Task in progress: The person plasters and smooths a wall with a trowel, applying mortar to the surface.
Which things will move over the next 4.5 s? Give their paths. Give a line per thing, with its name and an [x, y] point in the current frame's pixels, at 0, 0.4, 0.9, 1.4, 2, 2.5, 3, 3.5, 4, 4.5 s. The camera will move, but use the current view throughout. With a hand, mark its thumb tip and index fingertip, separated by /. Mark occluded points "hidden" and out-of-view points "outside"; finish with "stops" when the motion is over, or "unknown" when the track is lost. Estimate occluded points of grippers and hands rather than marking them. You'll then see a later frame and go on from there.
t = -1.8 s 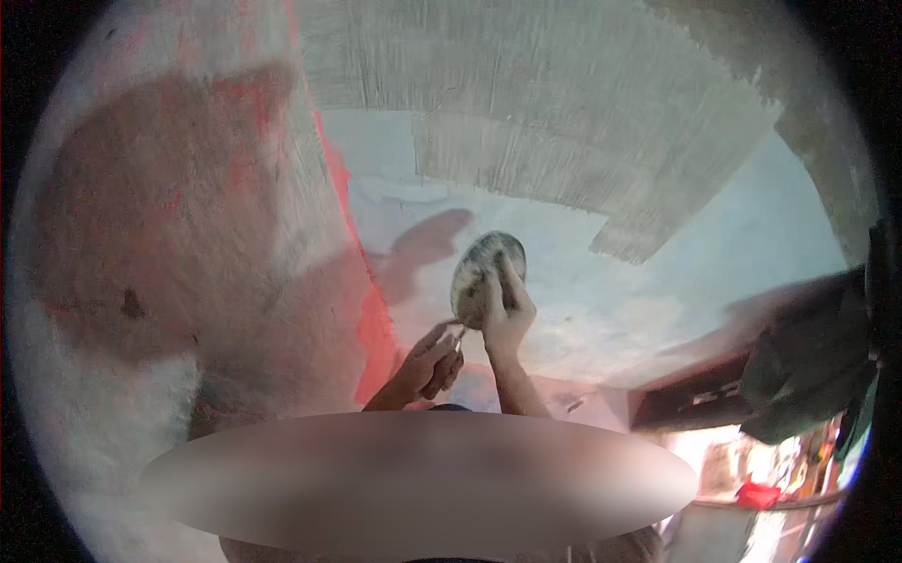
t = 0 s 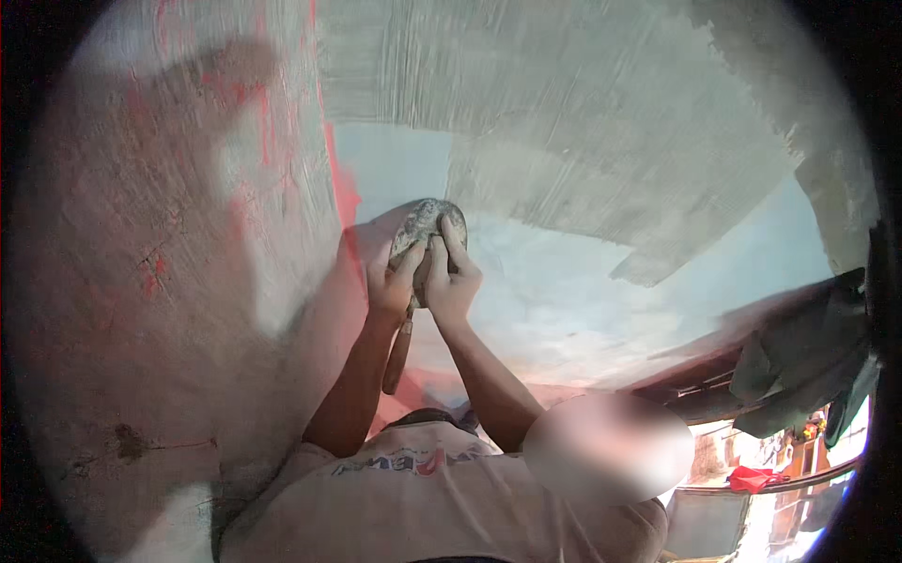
oval steel trowel with wooden handle: [426, 256] [425, 254] [425, 253] [424, 250] [425, 238] [424, 227] [421, 199] [418, 241] [418, 260] [422, 247]
left hand: [417, 245]/[416, 229] [416, 245]/[415, 230] [417, 244]/[415, 229] [417, 236]/[417, 223] [420, 220]/[420, 205] [414, 206]/[415, 192] [411, 187]/[414, 175] [407, 236]/[408, 223] [413, 241]/[409, 225] [416, 240]/[413, 225]
right hand: [438, 242]/[444, 220] [437, 242]/[445, 221] [439, 240]/[447, 218] [438, 232]/[447, 211] [439, 220]/[448, 196] [440, 206]/[450, 183] [439, 187]/[449, 162] [431, 233]/[440, 211] [433, 237]/[441, 217] [437, 237]/[444, 219]

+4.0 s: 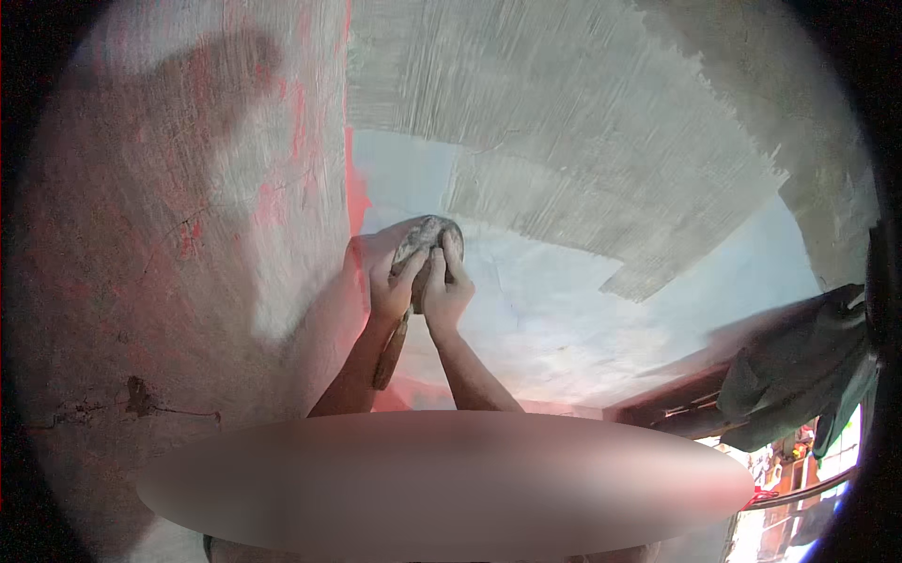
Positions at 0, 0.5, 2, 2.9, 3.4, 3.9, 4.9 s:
oval steel trowel with wooden handle: [426, 265] [430, 253] [428, 245] [432, 190] [433, 194] [500, 331] [584, 366]
left hand: [422, 247]/[419, 231] [425, 245]/[423, 232] [426, 209]/[424, 188] [422, 193]/[424, 184] [421, 194]/[423, 181] [443, 211]/[414, 178] [484, 329]/[479, 328]
right hand: [441, 244]/[449, 226] [445, 245]/[452, 228] [446, 209]/[454, 189] [449, 195]/[458, 176] [448, 194]/[456, 174] [518, 316]/[525, 302] [600, 353]/[608, 340]

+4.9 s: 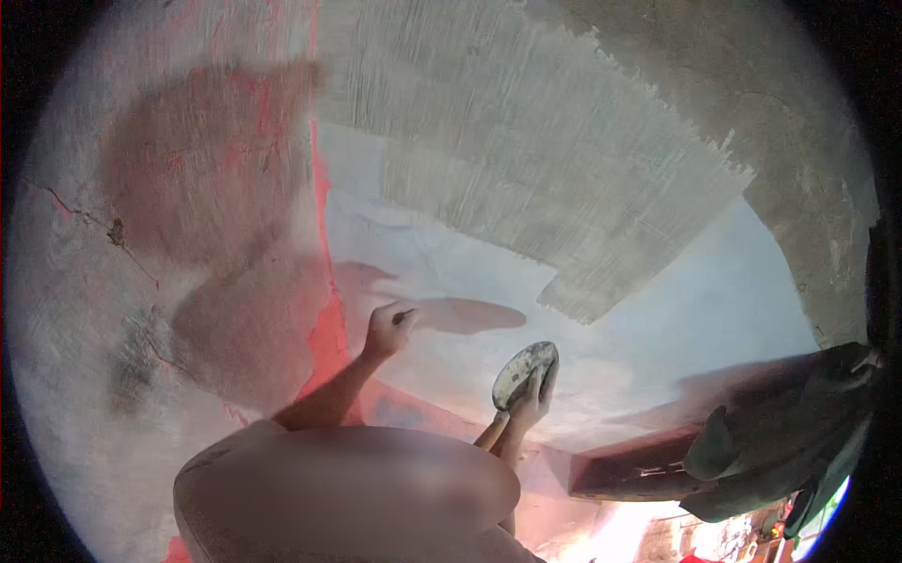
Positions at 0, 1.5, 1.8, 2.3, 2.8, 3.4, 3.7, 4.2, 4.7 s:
oval steel trowel with wooden handle: [519, 383] [387, 244] [385, 247] [385, 247] [382, 249] [383, 240] [382, 246] [382, 240] [384, 233]
left hand: [422, 322]/[421, 321] [377, 239]/[370, 210] [377, 243]/[370, 215] [379, 245]/[371, 213] [378, 246]/[372, 216] [377, 240]/[371, 210] [377, 243]/[372, 212] [375, 237]/[373, 208] [376, 231]/[372, 199]
right hand: [537, 372]/[553, 362] [400, 230]/[403, 227] [401, 226]/[398, 233] [403, 225]/[399, 237] [403, 230]/[396, 241] [402, 225]/[397, 236] [402, 229]/[395, 240] [404, 224]/[397, 235] [406, 219]/[399, 233]

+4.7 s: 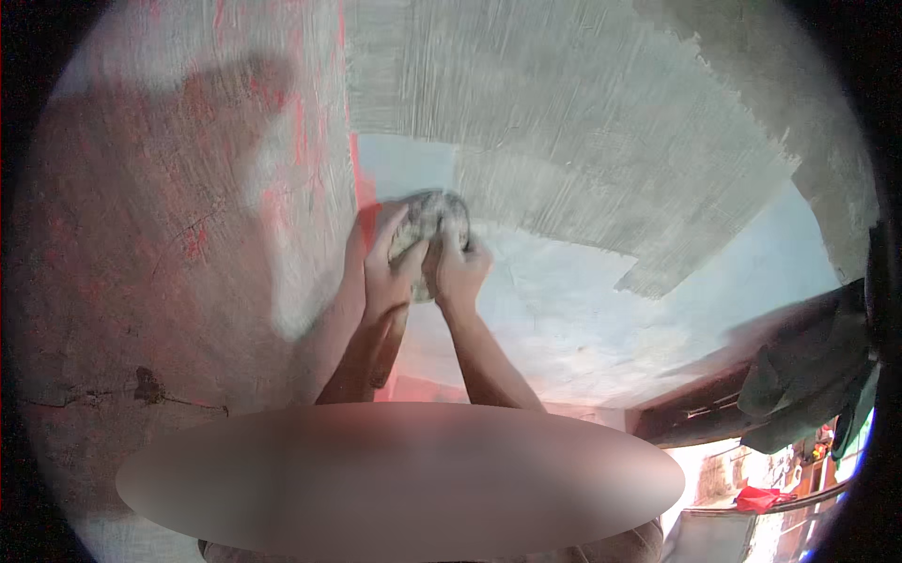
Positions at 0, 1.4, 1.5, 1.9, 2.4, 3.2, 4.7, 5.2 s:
oval steel trowel with wooden handle: [427, 248] [429, 241] [431, 201] [436, 193] [430, 233] [439, 252] [421, 262] [419, 265]
left hand: [418, 248]/[406, 212] [424, 223]/[411, 186] [424, 213]/[411, 175] [425, 208]/[411, 171] [425, 213]/[411, 178] [440, 230]/[424, 190] [415, 260]/[402, 227] [412, 261]/[401, 226]
right hand: [448, 227]/[440, 243] [454, 197]/[446, 206] [455, 186]/[449, 189] [457, 185]/[445, 195] [455, 190]/[449, 205] [464, 212]/[460, 220] [440, 238]/[433, 251] [440, 240]/[431, 252]

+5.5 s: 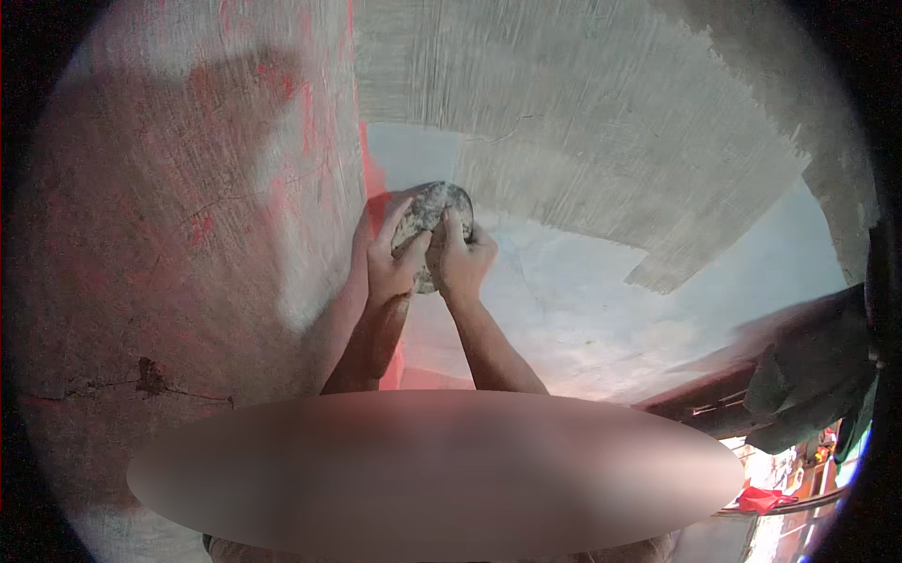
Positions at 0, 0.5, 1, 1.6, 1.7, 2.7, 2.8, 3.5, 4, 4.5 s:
oval steel trowel with wooden handle: [433, 239] [429, 229] [430, 244] [426, 236] [427, 242] [427, 226] [428, 200] [426, 226] [428, 230] [433, 221]
left hand: [423, 242]/[411, 208] [424, 227]/[411, 194] [426, 228]/[414, 192] [421, 220]/[412, 183] [422, 220]/[412, 182] [421, 213]/[409, 175] [419, 202]/[407, 164] [422, 206]/[409, 165] [426, 209]/[414, 169] [431, 209]/[419, 168]
right hand: [451, 220]/[442, 234] [451, 204]/[443, 223] [453, 205]/[444, 217] [451, 207]/[444, 229] [452, 206]/[444, 226] [451, 195]/[443, 211] [454, 178]/[446, 189] [451, 187]/[442, 201] [453, 192]/[444, 209] [456, 189]/[448, 208]

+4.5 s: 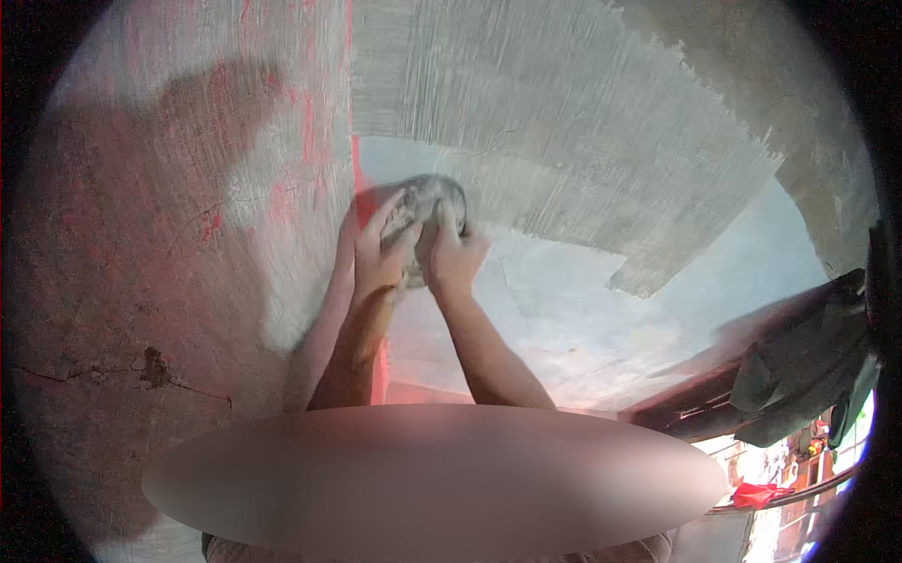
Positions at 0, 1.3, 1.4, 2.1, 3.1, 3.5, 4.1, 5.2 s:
oval steel trowel with wooden handle: [421, 234] [443, 246] [439, 274] [416, 272] stops
left hand: [420, 222]/[409, 182] [428, 250]/[424, 227] [432, 283]/[433, 263] [409, 355]/[397, 318] [395, 372]/[406, 364] stops
right hand: [443, 202]/[435, 221] [464, 221]/[458, 231] [459, 248]/[455, 255] [433, 250]/[434, 245] stops

